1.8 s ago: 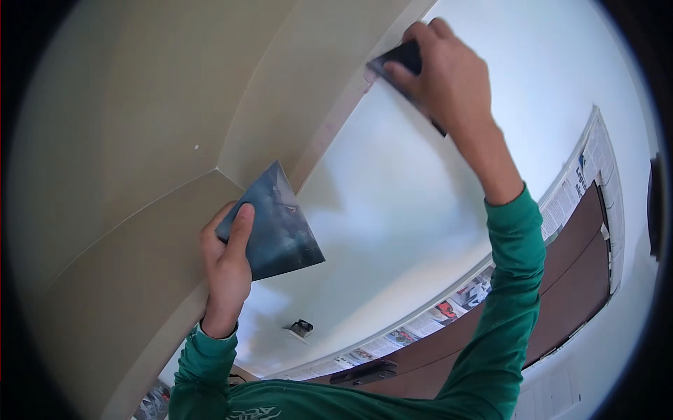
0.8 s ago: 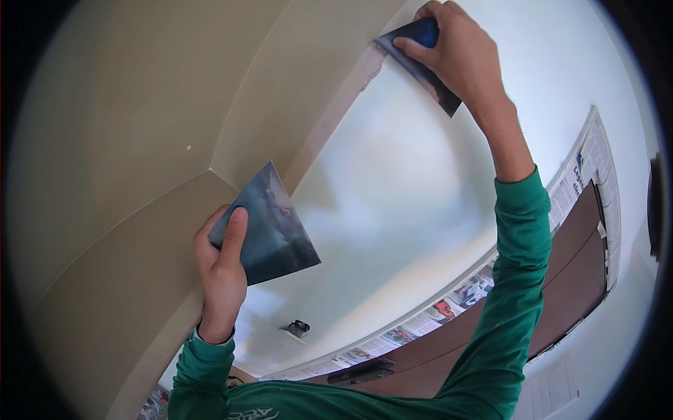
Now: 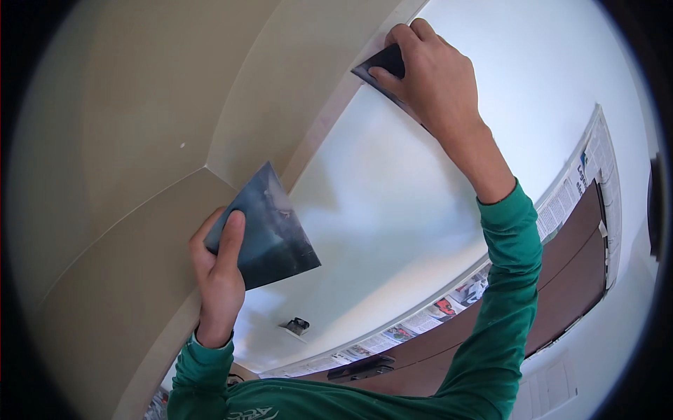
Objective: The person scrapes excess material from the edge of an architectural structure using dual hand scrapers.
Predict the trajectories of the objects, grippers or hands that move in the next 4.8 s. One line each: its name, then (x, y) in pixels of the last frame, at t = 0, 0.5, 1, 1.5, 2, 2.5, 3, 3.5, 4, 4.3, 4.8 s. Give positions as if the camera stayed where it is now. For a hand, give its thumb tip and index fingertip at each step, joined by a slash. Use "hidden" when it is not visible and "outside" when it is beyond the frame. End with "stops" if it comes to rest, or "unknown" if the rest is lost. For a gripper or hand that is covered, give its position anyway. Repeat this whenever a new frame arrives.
blue steel scraper with taped edge: (385, 71) (445, 33) (414, 126) (395, 55) (411, 127) (306, 179) (296, 139) (311, 104) (344, 37) (434, 54) (375, 247)
plain blue steel scraper: (263, 233) (263, 232) (290, 258) (249, 231) (266, 237) (206, 283) (186, 293) (188, 297) (188, 294) (227, 271) (280, 309)
left hand: (227, 215)/(231, 206) (231, 215)/(239, 208) (244, 226)/(259, 202) (205, 211)/(224, 204) (223, 211)/(239, 199) (142, 262)/(154, 225) (132, 282)/(141, 243) (132, 280)/(143, 243) (132, 279)/(143, 244) (185, 235)/(203, 218) (254, 231)/(279, 228)
right hand: (384, 66)/(403, 47) (439, 16)/(461, 8) (404, 116)/(428, 96) (398, 55)/(416, 35) (385, 108)/(408, 81) (342, 165)/(323, 158) (331, 140)/(313, 133) (345, 114)/(326, 105) (376, 54)/(358, 49) (476, 62)/(463, 42) (379, 300)/(373, 294)

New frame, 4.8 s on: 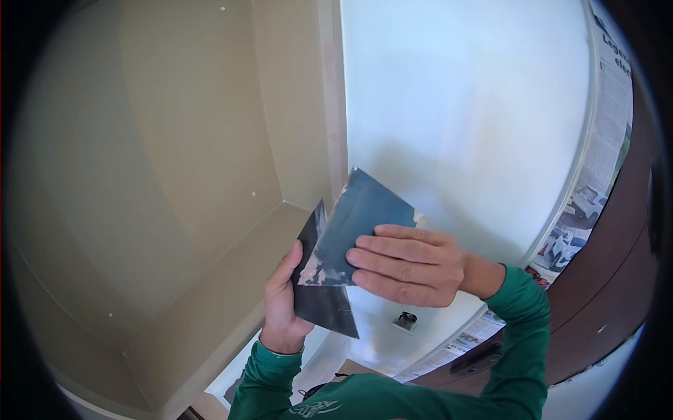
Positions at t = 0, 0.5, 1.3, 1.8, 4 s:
blue steel scraper with taped edge: (361, 229) (399, 189) (362, 290) (422, 23) (363, 89)
plain blue steel scraper: (321, 294) (283, 261) (310, 260) (287, 225) (283, 230)
left hand: (289, 239)/(311, 232) (243, 238)/(262, 224) (314, 279)/(304, 267) (260, 236)/(269, 222) (256, 240)/(270, 228)
right hand: (381, 278)/(364, 271) (416, 158)/(409, 144) (371, 250)/(363, 245) (436, 4)/outside (374, 112)/(344, 94)

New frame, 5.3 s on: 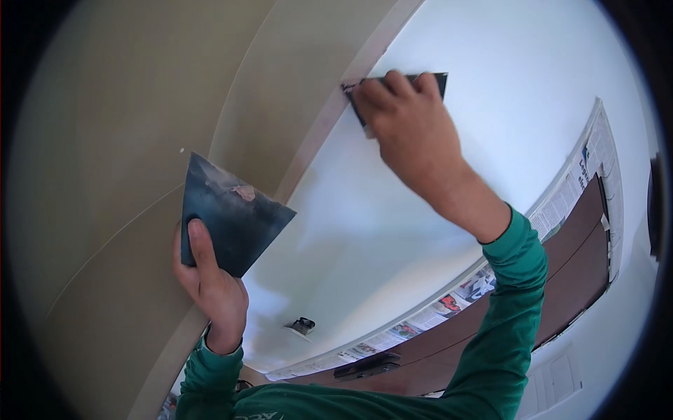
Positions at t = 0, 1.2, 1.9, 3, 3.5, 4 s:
blue steel scraper with taped edge: (392, 92) (301, 158) (315, 97) (357, 207) (364, 295) (422, 244)
plain blue steel scraper: (231, 216) (160, 255) (165, 257) (268, 291) (318, 262) (305, 218)
left hand: (188, 222)/(209, 207) (120, 247)/(131, 218) (121, 250)/(136, 222) (218, 250)/(243, 228) (318, 304)/(319, 282) (278, 252)/(291, 220)
right hand: (380, 115)/(375, 100) (337, 160)/(319, 148) (351, 112)/(331, 101) (360, 245)/(352, 233) (395, 243)/(354, 252) (455, 188)/(422, 197)

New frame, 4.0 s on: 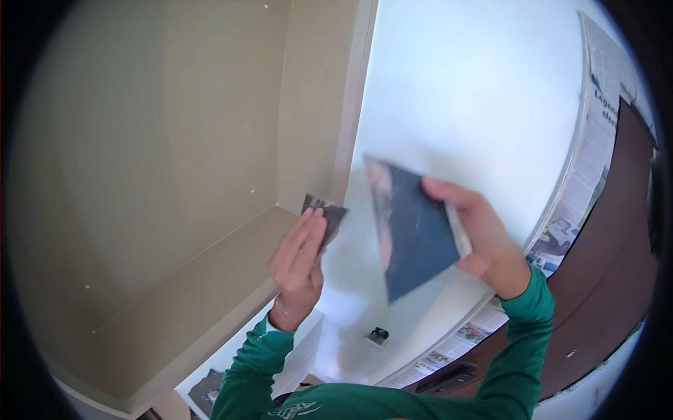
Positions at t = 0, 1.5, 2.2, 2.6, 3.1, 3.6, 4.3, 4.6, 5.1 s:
blue steel scraper with taped edge: (412, 224) (382, 29) (383, 18) (376, 32) (384, 52) (358, 210) (351, 116) (339, 108) (329, 94)
plain blue steel scraper: (324, 217) (288, 232) (288, 232) (286, 229) (285, 233) (323, 250) (251, 246) (252, 246) (264, 250)
left hand: (309, 244)/(311, 219) (262, 236)/(275, 229) (261, 237)/(276, 228) (261, 235)/(275, 227) (258, 237)/(273, 230) (286, 227)/(308, 216) (221, 237)/(233, 220) (224, 239)/(235, 223) (236, 244)/(246, 230)
right hand: (430, 168)/(404, 183) (406, 36)/(392, 28) (408, 23)/(393, 15) (400, 34)/(383, 26) (396, 66)/(387, 61) (373, 237)/(342, 237) (375, 111)/(360, 107) (366, 109)/(351, 107) (352, 93)/(342, 93)

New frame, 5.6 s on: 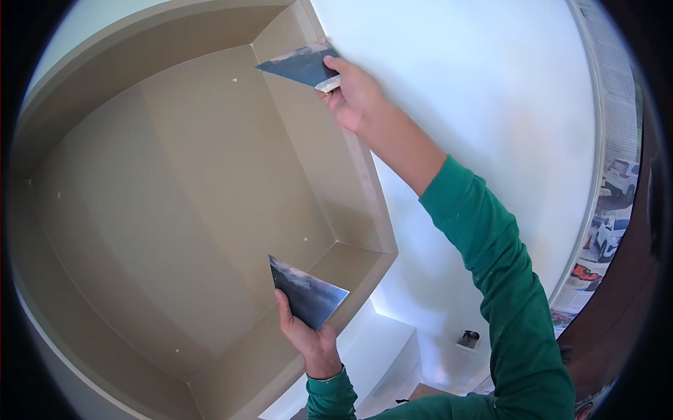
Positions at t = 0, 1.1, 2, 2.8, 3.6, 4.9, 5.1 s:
blue steel scraper with taped edge: (305, 66) (407, 193) (437, 227) outside outside (418, 171) (365, 10)
plain blue steel scraper: (306, 292) (307, 302) (356, 228) (333, 241) (329, 241) (375, 240) (335, 236)
left hand: (274, 293)/(284, 276) (263, 293)/(283, 273) (352, 253)/(347, 232) (306, 252)/(316, 239) (303, 252)/(314, 240) (324, 216)/(349, 194) (295, 225)/(314, 202)
right hand: (326, 54)/(322, 58) (436, 224)/(406, 206) (442, 164)/(421, 186) outside outside (447, 206)/(391, 207) (405, 17)/(363, 20)

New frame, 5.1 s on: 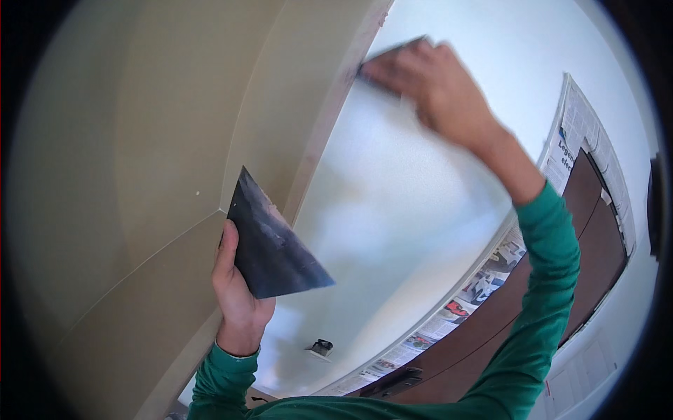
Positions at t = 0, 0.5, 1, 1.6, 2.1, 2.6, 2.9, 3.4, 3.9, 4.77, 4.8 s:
blue steel scraper with taped edge: (394, 65) (385, 30) (451, 19) (412, 7) (402, 15) (381, 33) (410, 72) (363, 247) (353, 88) (351, 41) (350, 38)
plain blue steel scraper: (268, 244) (258, 240) (261, 235) (260, 234) (264, 238) (264, 238) (272, 241) (293, 267) (211, 250) stops
left hand: (231, 222)/(253, 204) (213, 228)/(227, 209) (223, 222)/(242, 207) (224, 222)/(240, 208) (225, 223)/(242, 208) (225, 223)/(243, 208) (236, 224)/(257, 210) (255, 236)/(285, 222) (179, 234)/(197, 216) stops
right hand: (418, 90)/(386, 71) (415, 38)/(391, 24) (446, 35)/(438, 21) (418, 23)/(416, 10) (402, 29)/(398, 30) (383, 55)/(382, 39) (410, 117)/(408, 81) (387, 254)/(358, 237) (389, 89)/(370, 79) (376, 55)/(365, 46) (377, 52)/(366, 43)

